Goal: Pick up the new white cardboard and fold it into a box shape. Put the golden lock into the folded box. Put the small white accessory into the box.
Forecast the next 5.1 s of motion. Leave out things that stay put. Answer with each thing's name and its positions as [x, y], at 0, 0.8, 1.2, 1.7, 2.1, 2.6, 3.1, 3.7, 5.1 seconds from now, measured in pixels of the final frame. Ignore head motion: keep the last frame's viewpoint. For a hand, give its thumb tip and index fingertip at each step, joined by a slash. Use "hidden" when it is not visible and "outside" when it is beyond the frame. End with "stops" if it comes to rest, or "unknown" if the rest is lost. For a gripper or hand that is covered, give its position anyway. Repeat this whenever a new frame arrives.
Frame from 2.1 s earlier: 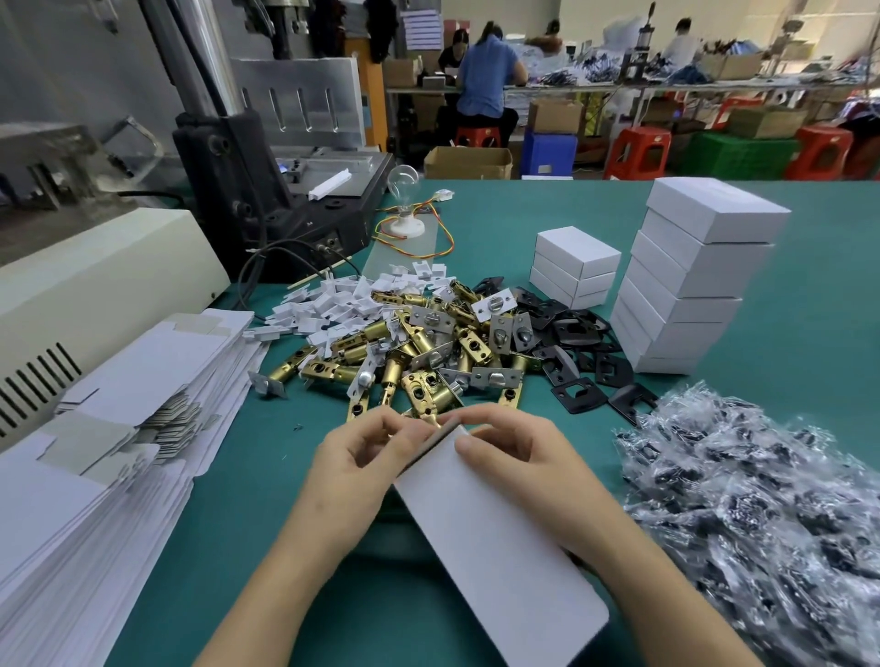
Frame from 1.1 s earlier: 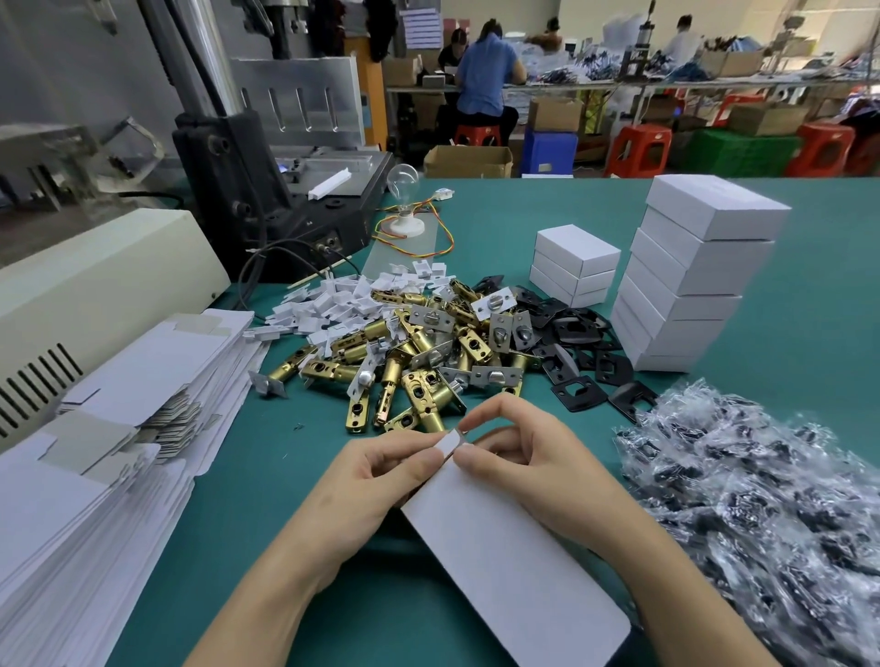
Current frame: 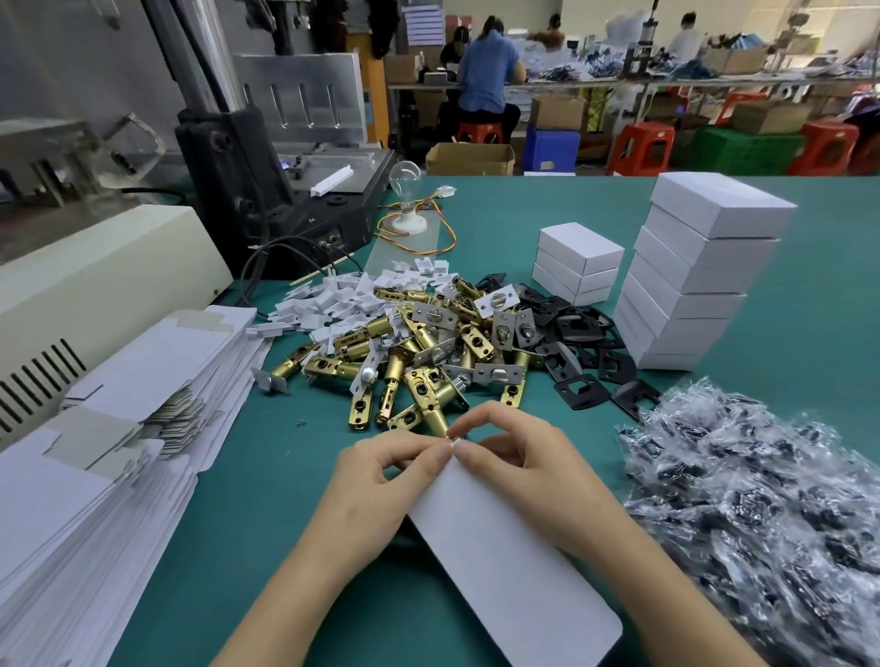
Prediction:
white cardboard box: [509, 553] [500, 535] [454, 414] [498, 508] [499, 502] [493, 494] [472, 461] [467, 467] hidden
golden lock latch: [425, 399] [425, 399] [425, 399] [425, 399] [425, 399] [433, 416] [498, 289] [456, 427] hidden
left hand: [447, 437]/[462, 446] [435, 429]/[456, 420] [387, 404]/[413, 443] [500, 541]/[510, 504] [485, 547]/[480, 528] [483, 546]/[478, 521] [481, 511]/[476, 455] [470, 503]/[467, 454] unknown
right hand: [458, 441]/[454, 435] [490, 408]/[476, 420] [474, 444]/[478, 409] [545, 376]/[532, 367] [447, 393]/[437, 385] [408, 389]/[445, 375] [518, 230]/[559, 246] [451, 400]/[506, 376] unknown

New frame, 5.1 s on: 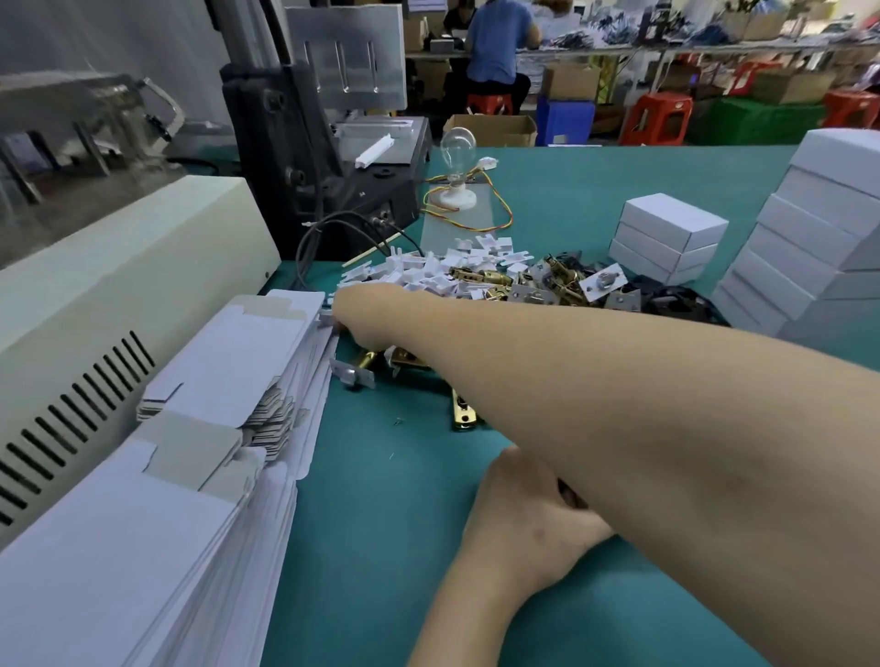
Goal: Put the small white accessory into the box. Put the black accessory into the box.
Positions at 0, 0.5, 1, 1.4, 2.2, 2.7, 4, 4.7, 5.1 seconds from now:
white cardboard box: hidden hidden [600, 422] [581, 408] [632, 442] [632, 437] [627, 436] [629, 444] [627, 458]
small white plastic accessory: hidden hidden [611, 141] [653, 342] hidden hidden hidden hidden hidden
black strike plate: [720, 384] [720, 384] [720, 384] [720, 384] [720, 384] [697, 387] [707, 287] [686, 379] hidden

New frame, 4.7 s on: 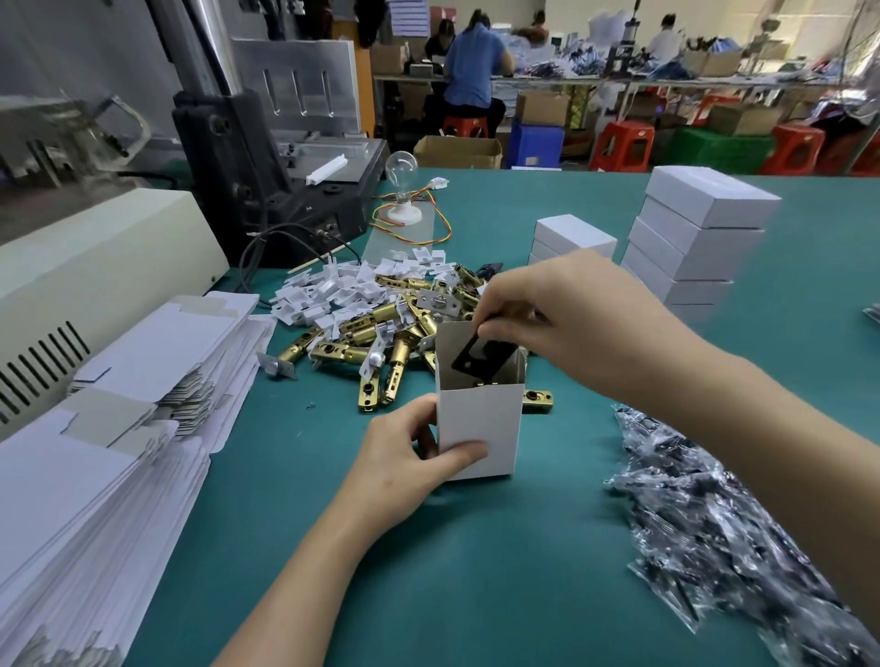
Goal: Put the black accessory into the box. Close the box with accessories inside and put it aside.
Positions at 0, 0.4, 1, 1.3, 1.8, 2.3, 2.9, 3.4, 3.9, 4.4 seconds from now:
small clear bag of screws: hidden hidden hidden hidden [554, 323] [452, 345] hidden hidden hidden hidden
left hand: [485, 445]/[477, 395] [483, 446]/[475, 407] [484, 449]/[478, 403] [483, 450]/[478, 404] [482, 448]/[479, 400] [475, 431]/[459, 388] [475, 417]/[426, 343] [479, 419]/[438, 341] [463, 409]/[453, 353] [446, 382]/[458, 373]
right hand: [481, 325]/[475, 325] [446, 372]/[437, 365] [563, 269]/[556, 267] [616, 507]/[608, 469] [562, 297]/[563, 306] [461, 345]/[440, 345] [469, 337]/[455, 334] [479, 371]/[465, 352] [463, 397]/[450, 371] [501, 378]/[496, 367]

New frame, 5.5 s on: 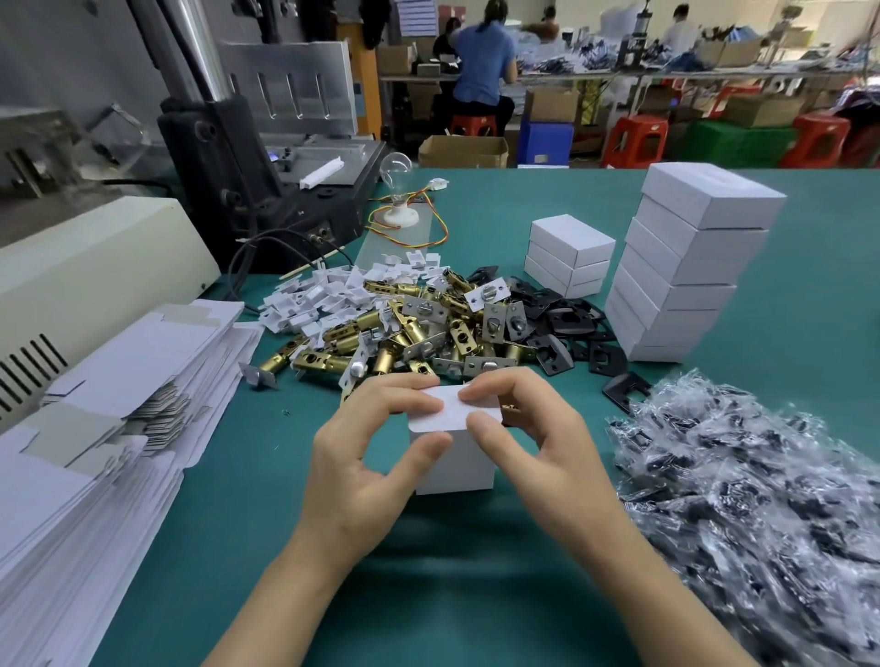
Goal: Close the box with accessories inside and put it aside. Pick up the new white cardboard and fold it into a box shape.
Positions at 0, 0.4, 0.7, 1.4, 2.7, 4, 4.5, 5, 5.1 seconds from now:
white cardboard box: [455, 440] [453, 445] [453, 444] [452, 444] [564, 212] [576, 220] stops
white cardboard box blank: [144, 356] [144, 356] [144, 356] [144, 356] [144, 356] [130, 360] [148, 364] [309, 272] [385, 369]
left hand: [435, 419]/[434, 403] [429, 406]/[438, 389] [421, 404]/[443, 390] [428, 418]/[444, 395] [449, 421]/[458, 404] unknown
right hand: [475, 410]/[463, 398] [475, 403]/[464, 383] [479, 405]/[463, 398] [483, 416]/[471, 399] [571, 226]/[584, 193] [205, 359]/[128, 357] [221, 356]/[188, 362] [361, 252]/[364, 235] [421, 326]/[422, 301]

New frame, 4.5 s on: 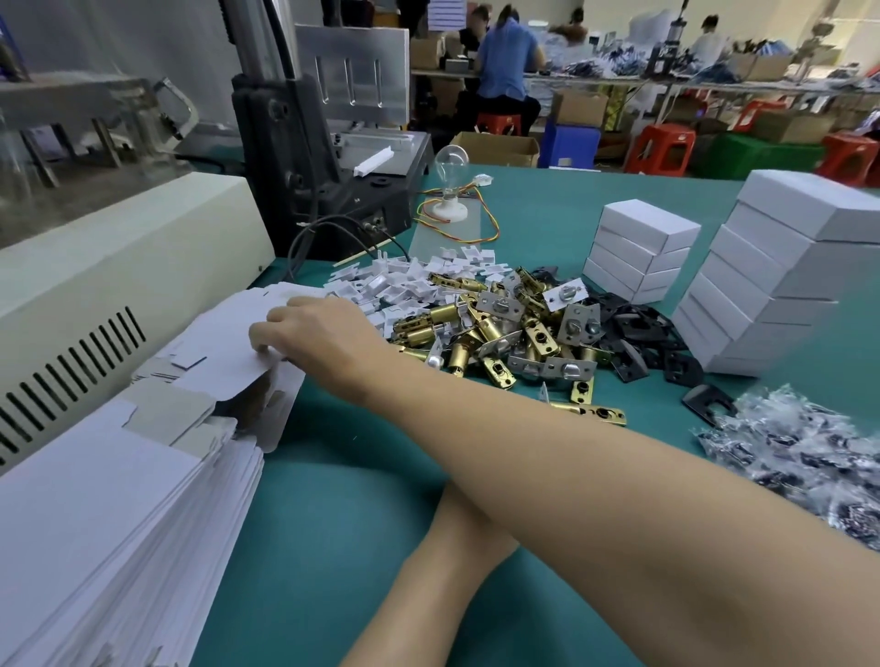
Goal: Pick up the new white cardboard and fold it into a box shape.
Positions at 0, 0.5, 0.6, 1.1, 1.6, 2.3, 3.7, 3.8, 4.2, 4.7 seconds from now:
white cardboard box blank: [234, 344] [452, 256] [508, 364] [561, 430] [590, 437] [577, 428] [580, 506] [580, 512] [609, 522] [625, 527]
right hand: [302, 340]/[269, 345] [505, 241]/[503, 224] [556, 323]/[543, 296] [555, 394]/[583, 322] [573, 388]/[601, 365] [570, 381]/[571, 370] [553, 393]/[566, 412] [551, 395]/[562, 410] [539, 407]/[562, 413] [553, 406]/[552, 404]

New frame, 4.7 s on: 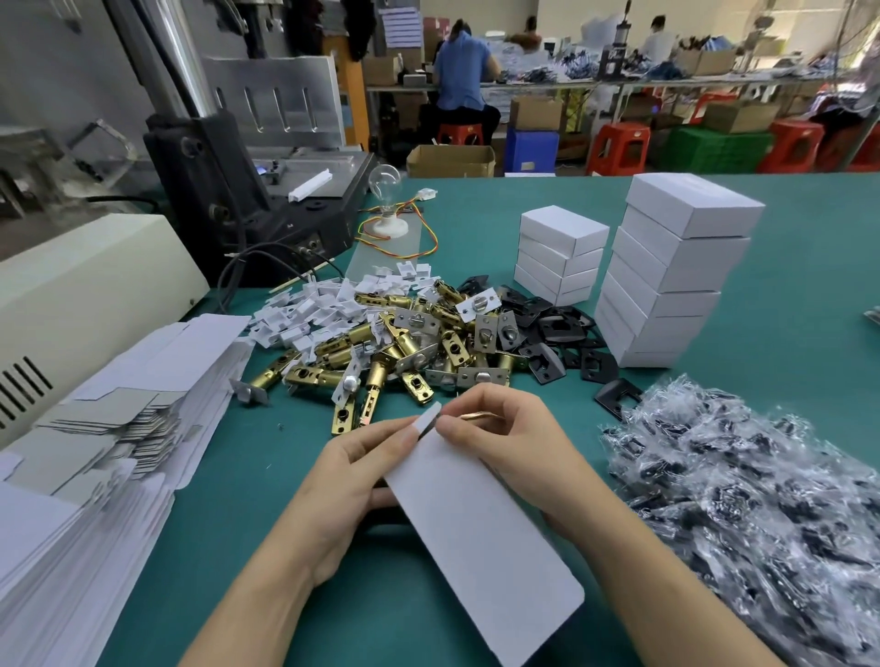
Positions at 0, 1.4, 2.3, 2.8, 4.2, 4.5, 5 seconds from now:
white cardboard box blank: [478, 534] [473, 526] [480, 523] [477, 531] [488, 522] [496, 519] [490, 531]
left hand: [417, 427]/[436, 414] [403, 420]/[425, 416] [408, 428]/[427, 405] [407, 428]/[423, 435] [409, 430]/[427, 416] [407, 426]/[439, 417] [412, 433]/[438, 423]
right hand: [435, 419]/[438, 417] [436, 443]/[432, 401] [444, 430]/[424, 404] [440, 441]/[419, 419] [453, 415]/[448, 407] [456, 419]/[447, 404] [449, 432]/[439, 407]

